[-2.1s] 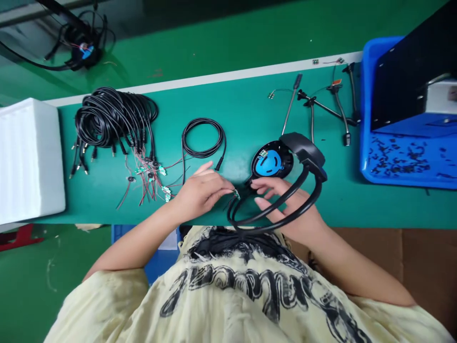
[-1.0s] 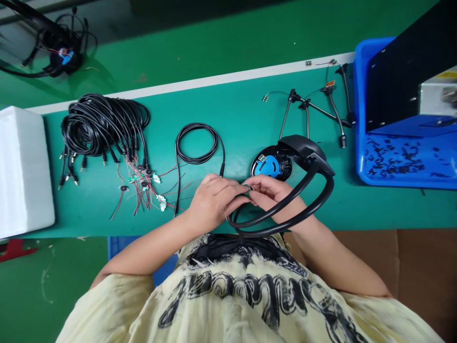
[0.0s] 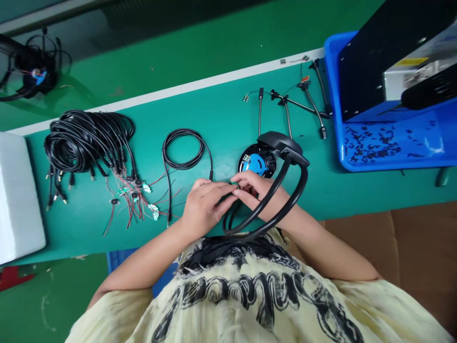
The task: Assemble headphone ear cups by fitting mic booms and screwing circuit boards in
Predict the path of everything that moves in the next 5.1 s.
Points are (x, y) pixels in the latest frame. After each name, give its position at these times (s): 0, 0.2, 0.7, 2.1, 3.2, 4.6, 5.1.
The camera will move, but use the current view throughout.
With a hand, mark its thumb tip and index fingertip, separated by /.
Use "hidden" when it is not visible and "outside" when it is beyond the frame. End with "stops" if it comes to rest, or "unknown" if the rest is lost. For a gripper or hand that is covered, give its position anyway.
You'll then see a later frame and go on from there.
black headset with blue ear cup insert: (270, 179) (267, 177) (260, 184) (238, 185) (241, 183) (235, 183) (232, 180)
black electric screwdriver: (432, 91) (432, 91) (432, 91) hidden (455, 90) hidden hidden
gooseneck mic boom with circuit board: (260, 112) (262, 111) (225, 122) (229, 115) (227, 118) (231, 116) (230, 115)
left hand: (235, 198)/(235, 189) (231, 180)/(232, 171) (259, 172)/(258, 167) (259, 172)/(260, 163) (258, 171)/(255, 164) stops
right hand: (240, 191)/(238, 182) (263, 175)/(273, 159) (260, 181)/(260, 165) unknown

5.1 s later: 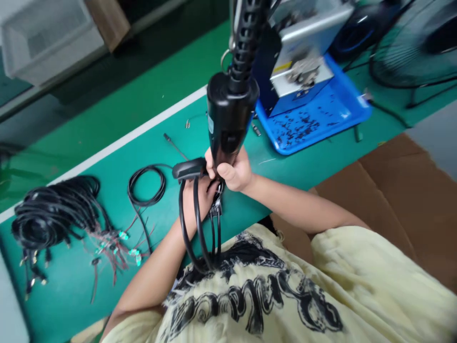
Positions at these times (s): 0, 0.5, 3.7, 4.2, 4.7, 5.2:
black headset with blue ear cup insert: (199, 200) (199, 205) (205, 192) (206, 193) (210, 191) (219, 190)
black electric screwdriver: hidden hidden (253, 108) (304, 77) stops
left hand: (217, 182)/(216, 179) (216, 184)/(216, 177) (220, 182)/(214, 174) (220, 183)/(215, 175) (219, 181)/(215, 175) (182, 201)/(186, 178)

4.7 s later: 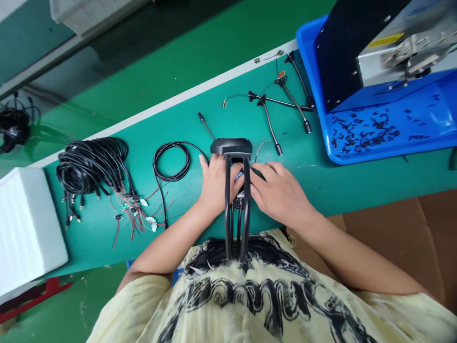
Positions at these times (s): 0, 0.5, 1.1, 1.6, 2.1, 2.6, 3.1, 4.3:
black headset with blue ear cup insert: (234, 181) (232, 192) (210, 209) (233, 192) (237, 178) (237, 178) (238, 182) (220, 194)
coiled black cable: (172, 162) (172, 162) (170, 162) (182, 161) (182, 161) (182, 161) (182, 161) (186, 163)
gooseneck mic boom with circuit board: (207, 126) (207, 131) (200, 135) (205, 129) (205, 120) (206, 117) (205, 118) (204, 128)
left hand: (246, 173)/(243, 165) (202, 184)/(211, 162) (211, 181)/(215, 174) (227, 174)/(235, 156) (234, 173)/(235, 140) (234, 170)/(232, 139) (234, 168)/(231, 139) (193, 182)/(189, 172)
right hand: (251, 185)/(245, 168) (253, 186)/(246, 168) (265, 182)/(255, 170) (243, 188)/(244, 192) (239, 149)/(240, 150) (239, 149)/(241, 150) (237, 149)/(237, 147) (246, 163)/(235, 160)

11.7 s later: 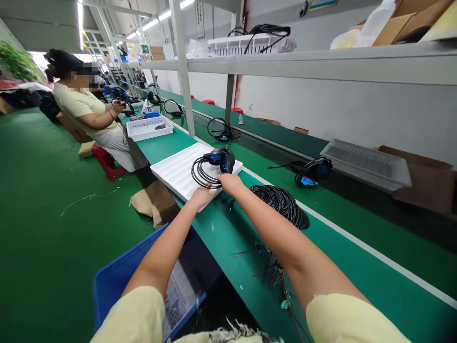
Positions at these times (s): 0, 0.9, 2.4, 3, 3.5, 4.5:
black headset with blue ear cup insert: (213, 171) (279, 231) outside outside outside outside
black headset with blue ear cup insert: (221, 158) (222, 173) stops
left hand: (220, 190)/(220, 183) (243, 228)/(243, 213) outside outside outside outside
right hand: (218, 187)/(219, 181) (317, 286)/(290, 260) outside outside outside outside

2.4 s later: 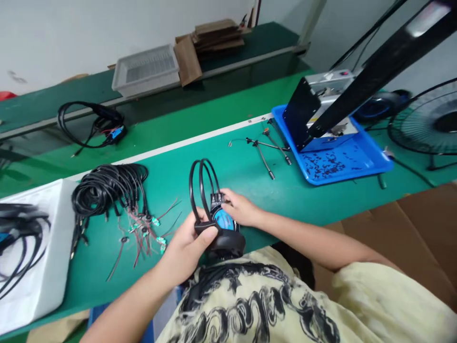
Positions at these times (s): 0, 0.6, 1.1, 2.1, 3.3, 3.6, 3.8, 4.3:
black headset with blue ear cup insert: (218, 217) (223, 210) (219, 213) (227, 222) (228, 211) stops
gooseneck mic boom with circuit board: (278, 147) (259, 139) (228, 164) (245, 189) (219, 173) (211, 168) (225, 159) (229, 163)
left hand: (214, 234)/(210, 230) (220, 242)/(223, 228) (222, 247)/(226, 234) (219, 239)/(220, 219) (234, 199)/(237, 201) (235, 192)/(239, 196) (233, 188)/(236, 191) (243, 200)/(245, 194)
right hand: (224, 204)/(216, 194) (266, 153)/(264, 145) (242, 173)/(238, 178) (251, 217)/(238, 213) unknown

